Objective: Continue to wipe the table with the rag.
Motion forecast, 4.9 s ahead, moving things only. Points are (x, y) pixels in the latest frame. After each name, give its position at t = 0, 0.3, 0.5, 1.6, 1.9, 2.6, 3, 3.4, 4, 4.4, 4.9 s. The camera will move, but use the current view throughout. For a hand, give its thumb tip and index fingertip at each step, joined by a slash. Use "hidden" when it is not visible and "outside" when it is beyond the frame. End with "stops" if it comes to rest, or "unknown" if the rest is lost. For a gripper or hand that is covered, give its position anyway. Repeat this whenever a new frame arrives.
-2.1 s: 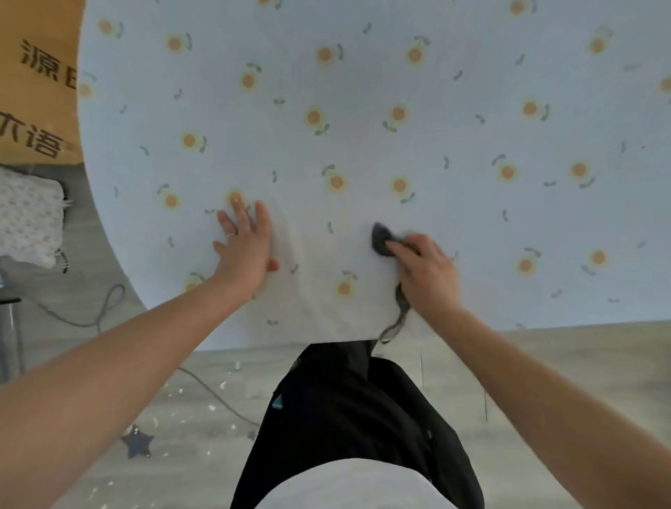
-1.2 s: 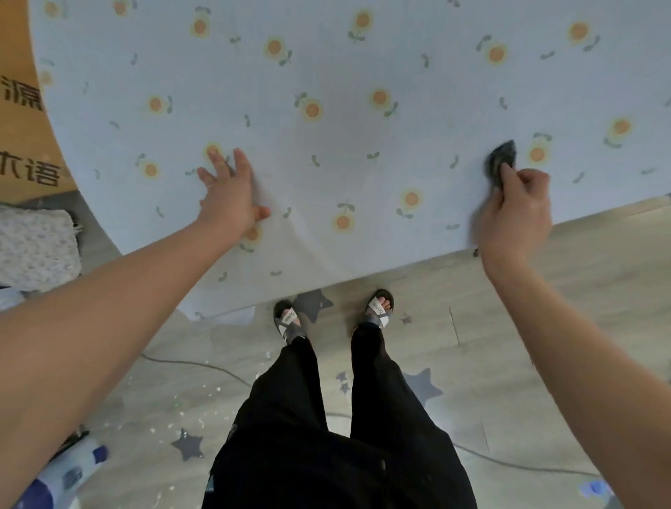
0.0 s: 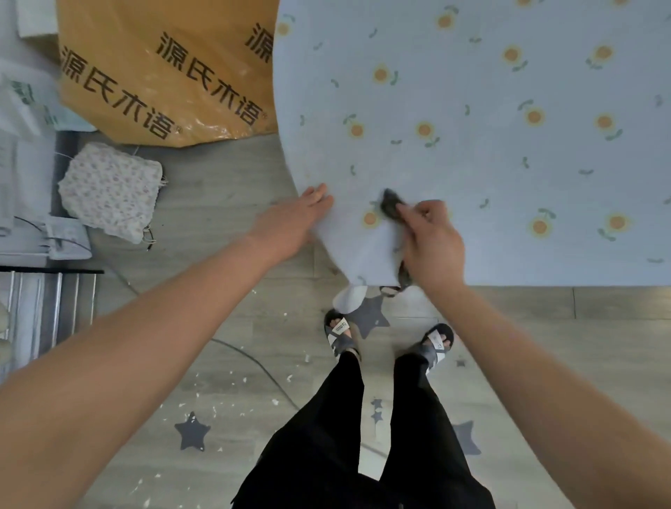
dark green rag with hanging loop: (394, 210) (455, 159) (312, 216) (463, 141) (299, 158) (269, 170) (414, 123) (326, 155) (362, 112) (538, 54) (348, 85)
left hand: (303, 229)/(329, 192) (307, 221)/(328, 191) (285, 207)/(305, 168) (257, 201)/(290, 146) (260, 220)/(262, 173) (250, 183)/(249, 174) (275, 90)/(276, 105) (288, 57)/(269, 72) (284, 62)/(275, 79) (280, 63)/(281, 83) (270, 69)/(278, 90)
right hand: (409, 231)/(403, 208) (448, 177)/(456, 165) (320, 249)/(316, 231) (453, 156)/(464, 151) (306, 179)/(305, 161) (279, 179)/(280, 170) (417, 133)/(427, 121) (336, 173)/(336, 152) (365, 136)/(371, 113) (535, 65)/(547, 60) (357, 93)/(355, 83)

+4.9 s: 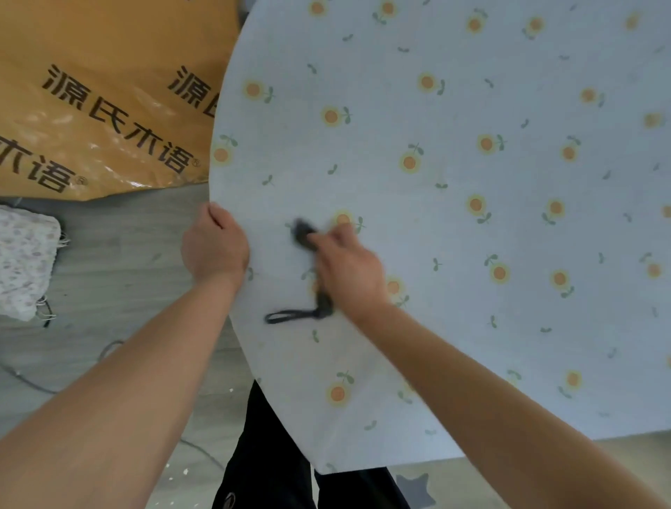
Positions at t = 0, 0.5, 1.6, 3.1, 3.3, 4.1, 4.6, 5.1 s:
dark green rag with hanging loop: (308, 238) (469, 166) (224, 162) (347, 66) (372, 62) (274, 126) (450, 22) outside
left hand: (208, 206)/(218, 220) (211, 204)/(218, 220) (205, 207)/(221, 221) (230, 21)/(242, 65) (232, 21)/(238, 68) (235, 22)/(239, 67) (239, 29)/(245, 70) (239, 26)/(249, 66)
right hand: (320, 252)/(316, 232) (450, 168)/(475, 166) (233, 175)/(225, 154) (346, 64)/(358, 65) (367, 62)/(381, 66) (269, 143)/(287, 134) (461, 9)/(474, 20) outside

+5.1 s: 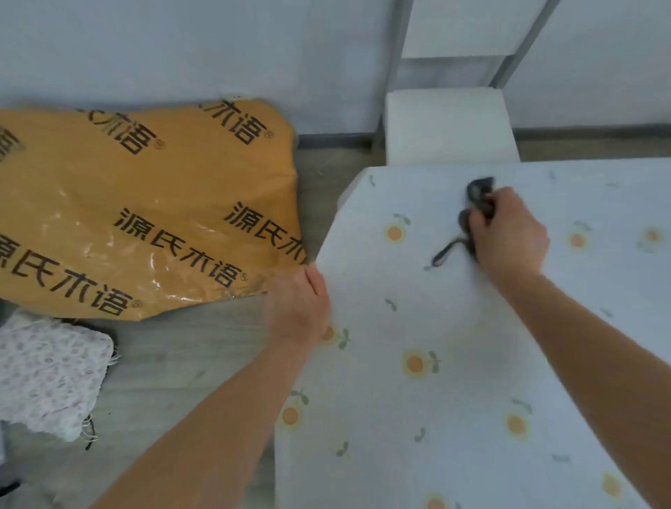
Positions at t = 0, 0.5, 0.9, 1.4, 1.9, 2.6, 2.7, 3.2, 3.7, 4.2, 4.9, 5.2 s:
dark green rag with hanging loop: (476, 207) (329, 214) (553, 172) (343, 200) (598, 196) (473, 238) (430, 241) outside (384, 425) outside outside outside
left hand: (307, 262)/(313, 289) (303, 262)/(308, 290) (303, 262)/(310, 289) (299, 259)/(304, 293) (302, 262)/(307, 292) (301, 259)/(318, 276) (302, 280)/(310, 304) (239, 474)/(241, 448) outside outside outside outside
right hand: (483, 212)/(497, 206) (325, 226)/(338, 222) (562, 171)/(576, 180) (342, 209)/(353, 205) (613, 197)/(628, 208) (485, 239)/(511, 223) (431, 248)/(451, 227) outside (384, 445)/(403, 404) outside outside outside

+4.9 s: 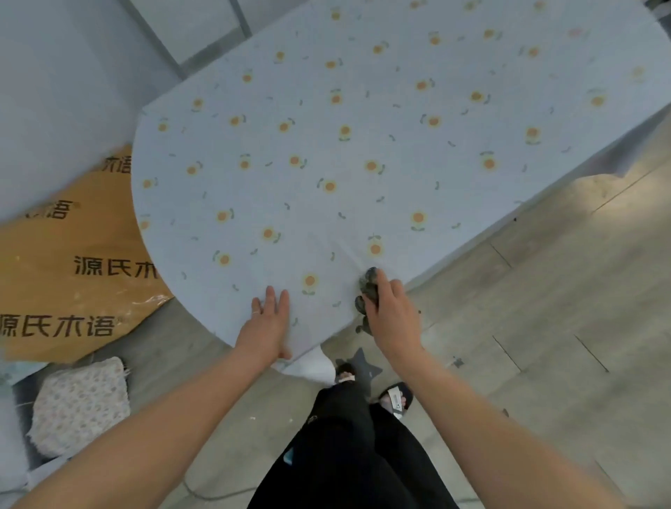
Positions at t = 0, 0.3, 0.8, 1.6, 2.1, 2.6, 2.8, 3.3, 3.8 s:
dark green rag with hanging loop: (368, 293) (369, 265) (469, 192) (652, 114) (556, 140) (525, 105) (565, 143) (643, 29) outside
left hand: (291, 353)/(283, 289) (291, 351)/(282, 290) (311, 325)/(296, 292) (519, 185)/(503, 172) (553, 148)/(532, 141) (536, 141)/(509, 137) (538, 130)/(520, 133) (619, 32)/(600, 42) outside
right hand: (367, 294)/(382, 268) (381, 277)/(377, 261) (474, 196)/(472, 182) (668, 116)/(661, 107) (570, 142)/(559, 139) (539, 107)/(516, 93) (587, 136)/(562, 142) outside/(645, 21) outside

